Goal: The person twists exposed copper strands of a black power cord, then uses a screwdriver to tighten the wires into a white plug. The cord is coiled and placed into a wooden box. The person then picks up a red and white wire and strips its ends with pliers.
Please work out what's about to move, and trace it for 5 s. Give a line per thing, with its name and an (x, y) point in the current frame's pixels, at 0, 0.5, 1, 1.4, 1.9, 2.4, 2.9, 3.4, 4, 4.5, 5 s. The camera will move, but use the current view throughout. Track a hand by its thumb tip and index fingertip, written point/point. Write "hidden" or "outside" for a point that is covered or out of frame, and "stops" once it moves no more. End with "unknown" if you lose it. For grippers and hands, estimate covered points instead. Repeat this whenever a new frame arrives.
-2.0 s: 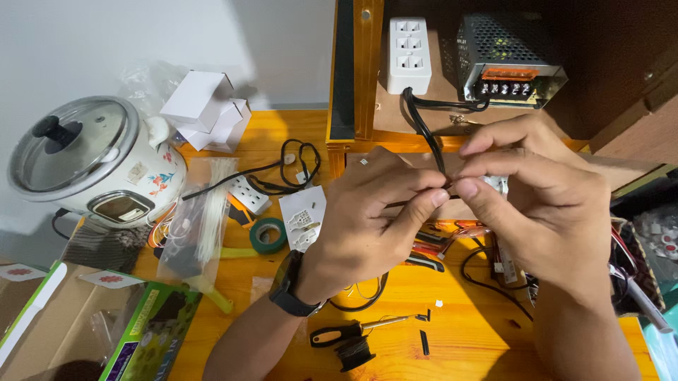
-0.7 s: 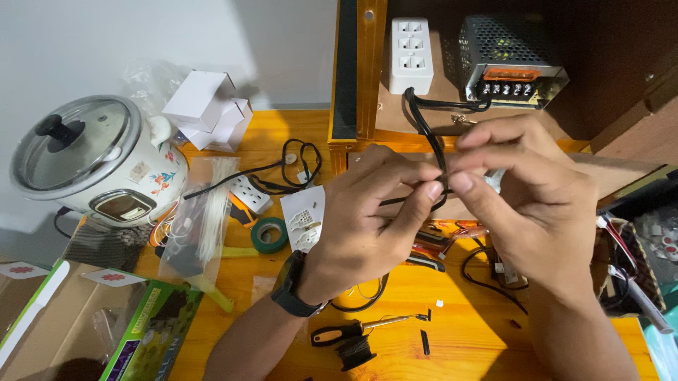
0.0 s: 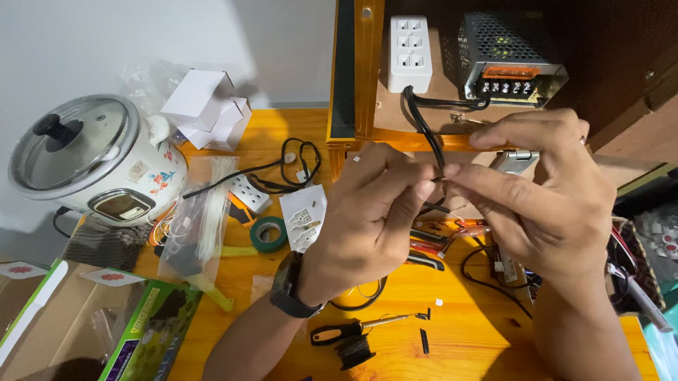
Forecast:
left hand: (426, 183)/(433, 172) (431, 196)/(444, 185) (432, 190)/(437, 183) (438, 193)/(445, 185) (437, 187)/(438, 186) (440, 193)/(440, 186) (441, 190)/(428, 182) (445, 197)/(441, 191) (441, 189)/(427, 181) (453, 204)/(448, 197) (451, 198)/(438, 189)
right hand: (451, 186)/(455, 170) (462, 179)/(469, 185) (465, 196)/(470, 177) (469, 172)/(471, 185) (471, 194)/(472, 175) (498, 165)/(486, 168) (462, 199)/(469, 175) (463, 193)/(469, 174) (478, 196)/(484, 178) (480, 183)/(476, 201) (477, 190)/(482, 178)

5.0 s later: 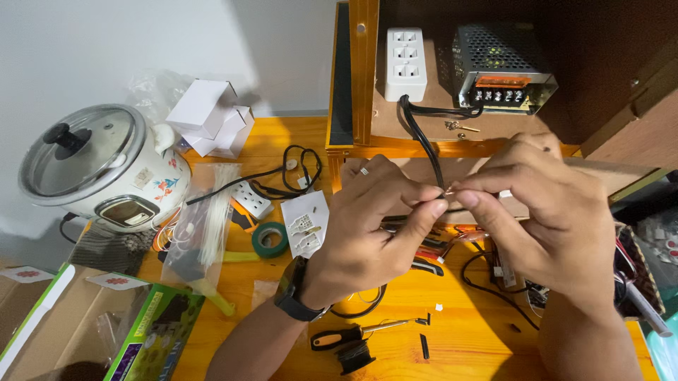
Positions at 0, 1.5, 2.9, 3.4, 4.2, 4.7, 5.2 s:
black power cord: (438, 171) (437, 174) (439, 186) (440, 188) (431, 167) stops
brass plug pin: (461, 126) (461, 126) (461, 126) (459, 129) (439, 179) (441, 182) (440, 191)
left hand: (443, 205)/(430, 196) (448, 213)/(445, 204) (425, 188)/(424, 172) (424, 184)/(422, 167) (420, 186)/(418, 172) (429, 193)/(426, 172) (430, 198)/(429, 179)
right hand: (469, 197)/(473, 185) (474, 181)/(473, 190) (478, 130)/(483, 129) (484, 132)/(488, 133) (468, 173)/(476, 167) (463, 180)/(474, 173) (448, 203)/(454, 177)

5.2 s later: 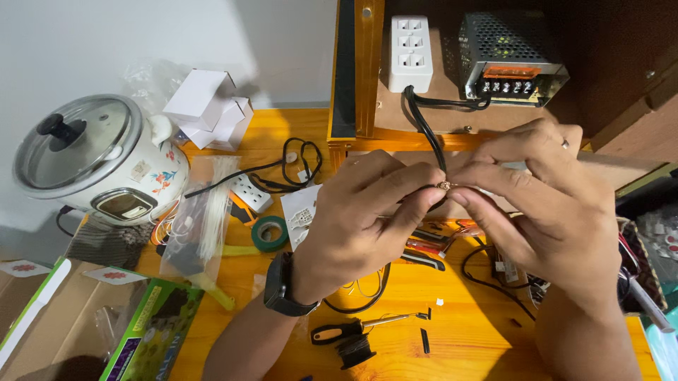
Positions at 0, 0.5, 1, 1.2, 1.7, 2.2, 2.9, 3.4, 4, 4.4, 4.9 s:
black power cord: (441, 162) (442, 161) (444, 163) (443, 163) (445, 163) (445, 163) (437, 163) (442, 168) (437, 208) (426, 211) (420, 212)
brass plug pin: (447, 185) (449, 186) (449, 187) (451, 188) (450, 188) (454, 191) (443, 191) (443, 192) (438, 197) (428, 201) (427, 201)
left hand: (435, 192)/(435, 172) (436, 194)/(443, 175) (441, 199)/(434, 180) (439, 198)/(435, 178) (439, 199)/(436, 178) (443, 202)/(447, 180) (442, 205)/(438, 185) (438, 199)/(434, 183) (421, 201)/(424, 188) (417, 206)/(420, 197) (420, 206)/(418, 195)
right hand: (454, 197)/(461, 170) (456, 188)/(470, 173) (462, 187)/(467, 173) (460, 186)/(473, 171) (462, 189)/(471, 176) (464, 192)/(477, 178) (455, 190)/(464, 181) (451, 189)/(458, 182) (488, 199)/(493, 175) (445, 258)/(441, 246) (433, 251)/(420, 235)

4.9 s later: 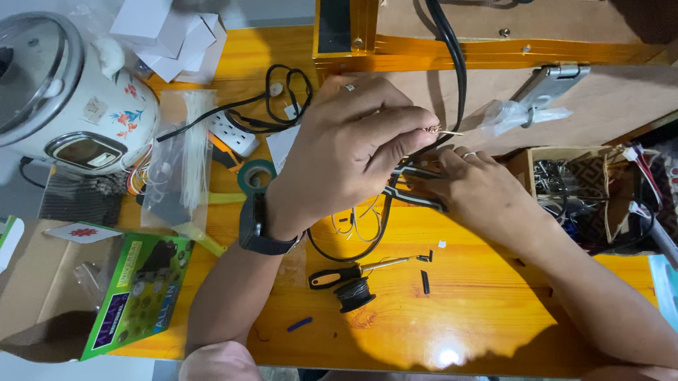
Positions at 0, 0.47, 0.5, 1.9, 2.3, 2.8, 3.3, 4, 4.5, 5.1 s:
black power cord: (432, 146) (436, 143) (434, 142) (404, 160) (422, 155) (448, 138) (451, 134) (450, 136) (439, 146) (440, 147)
black and orange screwdriver: (349, 273) (349, 273) (349, 273) (479, 121) (552, 114) (631, 122) (562, 120) (560, 129) (549, 118) (548, 108)
brass plug pin: (442, 131) (443, 127) (440, 127) (391, 77) (409, 114) (440, 147) (439, 149) (431, 145) (430, 140) (428, 139)
left hand: (432, 140)/(431, 124) (431, 134)/(430, 122) (428, 133)/(428, 122) (376, 84)/(368, 78) (399, 122)/(400, 109) (425, 146)/(430, 140) (416, 153)/(431, 143) (418, 149)/(422, 138) (409, 139)/(418, 129) (409, 137)/(417, 133)
right hand: (437, 194)/(423, 178) (439, 191)/(419, 175) (440, 191)/(421, 176) (540, 145)/(547, 110) (515, 209)/(503, 87) (655, 116)/(630, 82) (563, 153)/(542, 123) (499, 164)/(540, 109) (608, 154)/(574, 92) (544, 145)/(552, 94)

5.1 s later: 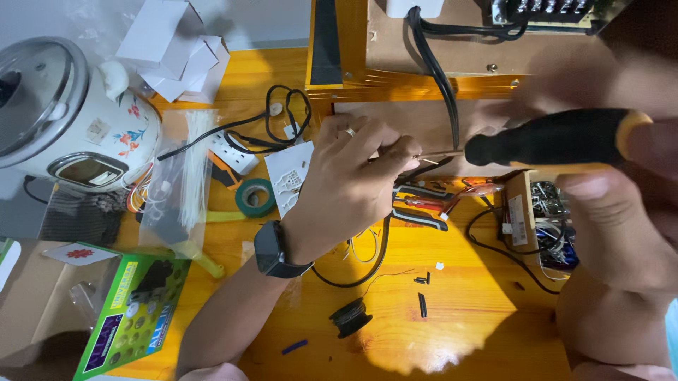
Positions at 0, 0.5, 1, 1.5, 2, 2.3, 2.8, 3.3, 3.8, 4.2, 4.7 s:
black power cord: (434, 167) (434, 169) (428, 168) (429, 171) (379, 168) (400, 179) (366, 205) (285, 297) (263, 308) (283, 300) (318, 295)
black and orange screwdriver: (524, 144) (522, 153) (536, 150) (526, 157) (516, 165) (505, 144) (481, 159) (345, 198) (311, 196) (321, 197) (453, 160)
brass plug pin: (423, 160) (422, 161) (424, 161) (430, 155) (433, 163) (440, 141) (344, 85) (220, 110) (227, 104) (245, 83) (299, 96)
brass plug pin: hidden hidden hidden hidden hidden hidden hidden (242, 208) (264, 194) (292, 177) (338, 149)
left hand: (404, 157)/(412, 154) (399, 163)/(410, 158) (399, 160)/(411, 159) (410, 161)/(421, 141) (420, 173)/(408, 162) (392, 162)/(389, 158) (334, 134)/(340, 145) (236, 154)/(226, 142) (236, 147)/(231, 137) (261, 135)/(250, 116) (310, 159)/(329, 144)
right hand: (531, 171)/(539, 120) (531, 168)/(549, 125) (539, 165)/(563, 128) (469, 180)/(477, 163) (461, 163)/(481, 158) (449, 173)/(481, 135) (433, 171)/(446, 154) (327, 204)/(324, 193) (301, 197)/(305, 189) (312, 196)/(310, 183) (411, 139)/(416, 131)

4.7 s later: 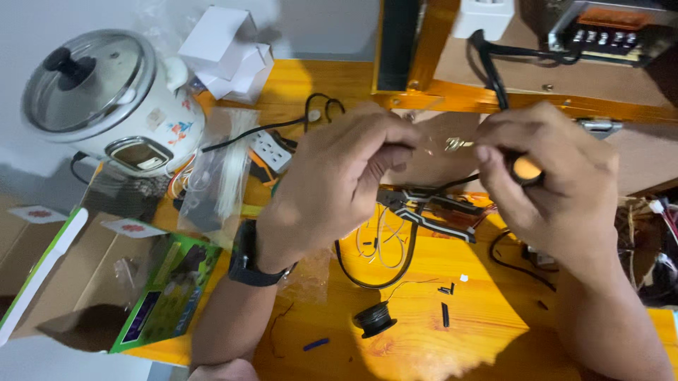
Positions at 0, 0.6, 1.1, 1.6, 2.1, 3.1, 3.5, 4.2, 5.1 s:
black power cord: (381, 286) (392, 286) (383, 289) (357, 297) (321, 314) (296, 329) (300, 325) (310, 318) (309, 318)
black and orange screwdriver: (524, 169) (532, 182) (497, 183) (439, 157) (365, 144) (338, 130) (340, 138) (344, 144) (341, 136)
brass plug pin: (383, 97) (451, 117) (433, 116) (365, 89) (265, 82) (231, 86) (234, 92) (245, 96) (234, 82)
brass plug pin: (458, 144) (471, 153) (452, 154) (362, 136) (267, 130) (200, 141) (197, 143) (223, 145) (209, 134)
left hand: (381, 157)/(406, 144) (442, 164)/(444, 149) (425, 170)/(429, 142) (366, 151)/(372, 124) (301, 151)/(289, 126) (266, 151)/(261, 113) (269, 150)/(263, 124) (260, 143)/(268, 128) (271, 148)/(262, 124)
right hand: (481, 147)/(489, 140) (484, 157)/(493, 150) (445, 173)/(447, 139) (395, 149)/(398, 125) (326, 140)/(330, 117) (300, 130)/(302, 118) (293, 137)/(291, 112) (299, 136)/(298, 119) (299, 127)/(300, 112)

